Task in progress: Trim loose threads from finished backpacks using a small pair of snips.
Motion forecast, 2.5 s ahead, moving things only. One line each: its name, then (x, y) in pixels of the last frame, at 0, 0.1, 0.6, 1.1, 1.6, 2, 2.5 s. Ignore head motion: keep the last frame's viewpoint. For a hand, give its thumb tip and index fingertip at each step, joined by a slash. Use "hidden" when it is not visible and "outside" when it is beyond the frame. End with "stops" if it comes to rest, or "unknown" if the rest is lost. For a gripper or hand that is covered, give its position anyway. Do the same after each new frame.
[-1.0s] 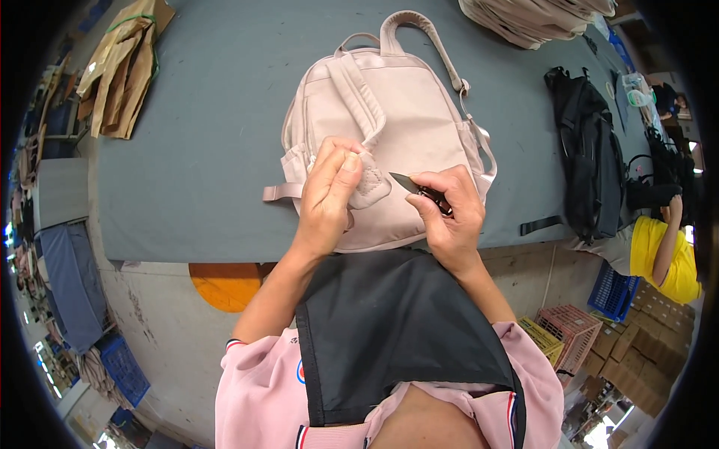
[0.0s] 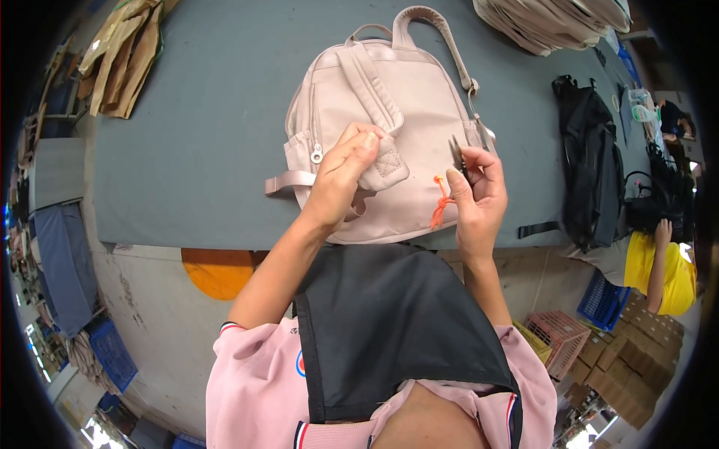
pale pink backpack: (388, 135) (385, 136) (371, 138) (379, 132) (381, 130) (382, 130) (390, 129)
black thread snips with orange cord: (460, 164) (465, 181) (385, 186) (372, 220) (404, 150) (428, 156) (433, 166)
left hand: (367, 138)/(386, 143) (373, 142)/(390, 151) (285, 188)/(301, 205) (325, 120)/(335, 111) (366, 149)/(382, 140) (386, 167)/(393, 137) (380, 162)/(377, 129)
right hand: (445, 170)/(457, 155) (440, 169)/(451, 152) (380, 195)/(372, 185) (378, 227)/(366, 214) (400, 156)/(409, 141) (408, 150)/(415, 134) (421, 169)/(429, 148)

